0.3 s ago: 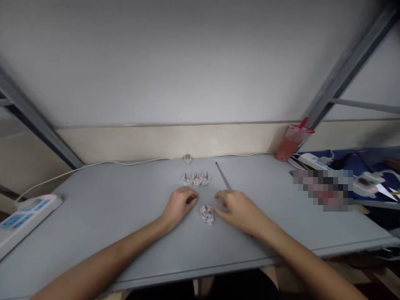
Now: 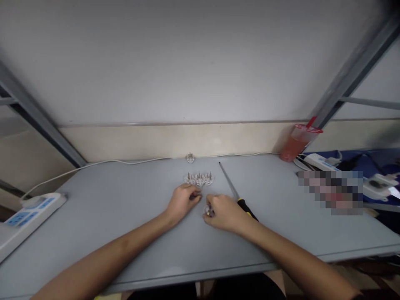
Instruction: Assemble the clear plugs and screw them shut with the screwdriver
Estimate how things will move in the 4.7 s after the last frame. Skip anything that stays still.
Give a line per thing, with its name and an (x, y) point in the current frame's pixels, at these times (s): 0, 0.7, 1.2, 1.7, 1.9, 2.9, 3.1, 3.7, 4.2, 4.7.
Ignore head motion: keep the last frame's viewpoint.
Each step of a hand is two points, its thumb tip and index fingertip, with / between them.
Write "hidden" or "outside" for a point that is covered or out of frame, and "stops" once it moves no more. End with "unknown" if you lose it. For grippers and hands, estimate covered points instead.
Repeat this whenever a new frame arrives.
clear plug shell: (209, 212) (203, 213) (205, 204) (205, 220) (207, 231) (208, 226) (207, 223) (203, 220) (204, 217) (206, 218)
white plug cover: hidden (199, 217) (196, 205) stops
brass plug pin: hidden hidden hidden (207, 217) (206, 224) (208, 198) stops
brass plug pin: hidden hidden hidden (203, 222) (205, 232) (204, 223) (211, 201) (208, 203) stops
brass plug pin: hidden hidden hidden (208, 220) (211, 228) (210, 223) (210, 223) (203, 215) (208, 210) (211, 205)
left hand: (196, 197)/(201, 196) (205, 223)/(203, 208) (200, 215)/(199, 191) (202, 232)/(205, 210) (206, 240)/(207, 221) (207, 234)/(208, 214) (205, 235)/(207, 212) (204, 227)/(201, 212) (201, 224)/(201, 208) (203, 230)/(205, 200)
right hand: (206, 215)/(207, 211) (202, 215)/(202, 206) (206, 201)/(201, 188) (208, 202)/(202, 198) (208, 217)/(202, 219) (205, 219)/(204, 218) (210, 201)/(209, 200) (203, 216)/(201, 215) (212, 209)/(212, 209) (215, 202)/(213, 202)

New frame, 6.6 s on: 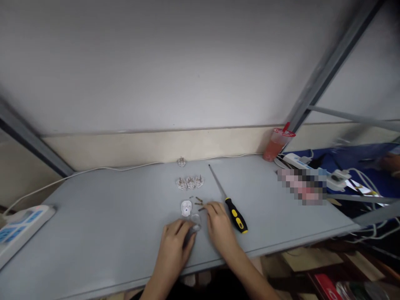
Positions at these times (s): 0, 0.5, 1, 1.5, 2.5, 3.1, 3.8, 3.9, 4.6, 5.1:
brass plug pin: (199, 199) (199, 199) (199, 199) (199, 199) (199, 199) (199, 199) (205, 200) (204, 204) (199, 219) hidden
brass plug pin: (199, 204) (199, 204) (199, 204) (199, 204) (206, 207) (200, 213) (198, 218) (198, 218) hidden hidden
brass plug pin: (202, 209) (202, 209) (204, 209) (203, 216) (204, 220) (203, 219) (201, 218) (201, 218) hidden hidden
left hand: (193, 233)/(197, 227) (196, 238)/(195, 218) (195, 233)/(194, 213) (198, 226)/(195, 207) stops
right hand: (211, 214)/(201, 206) (208, 210)/(202, 207) (208, 210)/(205, 209) (206, 217)/(202, 216) (207, 205)/(201, 204) (207, 211)/(197, 210) (205, 200)/(201, 202) (205, 203)/(200, 204) (200, 217)/(195, 221) (202, 218)/(193, 214)

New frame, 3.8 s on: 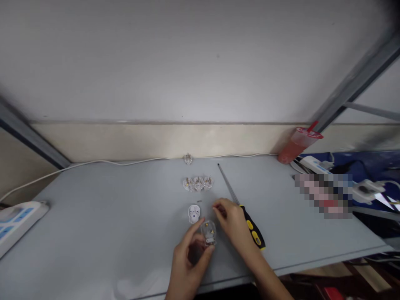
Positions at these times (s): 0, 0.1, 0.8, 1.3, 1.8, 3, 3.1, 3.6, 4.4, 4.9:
clear plug shell: (209, 232) (209, 232) (210, 235) (210, 234) (208, 228) (211, 220) (210, 222) (209, 231) (210, 233) (202, 232)
white plug cover: (194, 213) (194, 213) (194, 213) (194, 213) (194, 213) (196, 221) (199, 224) (205, 233) (205, 236) hidden
brass plug pin: (214, 207) (213, 212) (208, 230) hidden hidden hidden hidden hidden hidden hidden
left hand: (210, 244)/(204, 220) (210, 244)/(204, 220) (211, 245)/(207, 221) (212, 245)/(207, 220) (211, 243)/(204, 217) (195, 232)/(196, 214) (199, 235)/(199, 217) (212, 248)/(207, 223) (207, 245)/(210, 221) (202, 225)/(205, 206)
right hand: (216, 209)/(211, 211) (218, 214)/(212, 215) (212, 233)/(206, 237) (215, 234)/(204, 229) (218, 229)/(208, 217) (215, 220)/(209, 213) (214, 225)/(209, 214) (209, 238)/(207, 224) (208, 237)/(212, 230) (271, 230)/(241, 229)

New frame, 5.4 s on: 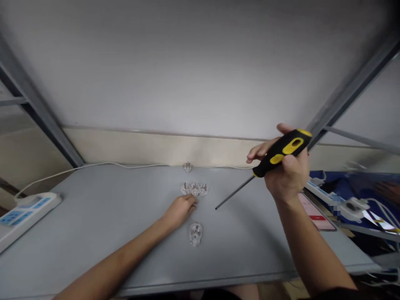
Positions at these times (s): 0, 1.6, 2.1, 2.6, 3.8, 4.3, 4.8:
black and yellow screwdriver: (258, 172) (237, 177) (245, 181) (234, 181) (221, 174) (221, 175) (226, 177)
left hand: (193, 207)/(198, 208) (197, 215)/(197, 212) (191, 248)/(201, 216) (198, 251)/(203, 227) (203, 250)/(203, 225) stops
right hand: (288, 158)/(282, 131) (265, 158)/(248, 160) (279, 154)/(257, 159) (262, 149)/(260, 133) (230, 156)/(236, 139) (252, 145)/(238, 138) (251, 150)/(250, 143)

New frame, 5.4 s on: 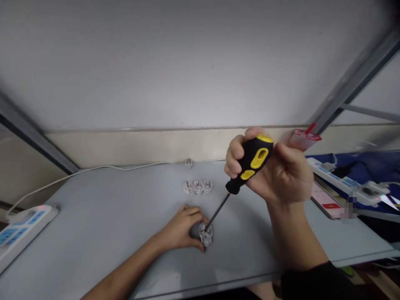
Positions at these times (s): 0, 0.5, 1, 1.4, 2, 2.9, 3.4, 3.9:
black and yellow screwdriver: (232, 188) (232, 189) (229, 186) (230, 188) (229, 187) (228, 190) (231, 198) (227, 193)
right hand: (286, 145)/(255, 141) (285, 147)/(258, 142) (265, 154)/(255, 137) (271, 152)/(257, 139) (275, 149)/(255, 134) (280, 148)/(255, 140) (288, 163)/(266, 154) (272, 164)/(256, 143)

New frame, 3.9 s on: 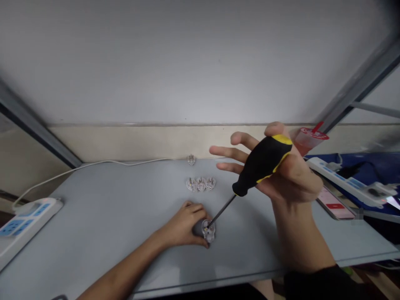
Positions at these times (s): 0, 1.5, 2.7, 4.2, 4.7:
black and yellow screwdriver: (239, 189) (313, 194) hidden (238, 180) (245, 187)
clear plug shell: (209, 230) (180, 162) (187, 159) stops
clear three-pin plug: (191, 183) (191, 183) (213, 229) stops
left hand: (212, 250)/(209, 225) (183, 166)/(182, 157) (211, 248)/(214, 217) (211, 248)/(214, 221) (212, 248)/(214, 221)
right hand: (292, 160)/(272, 138) (381, 165)/outside unknown

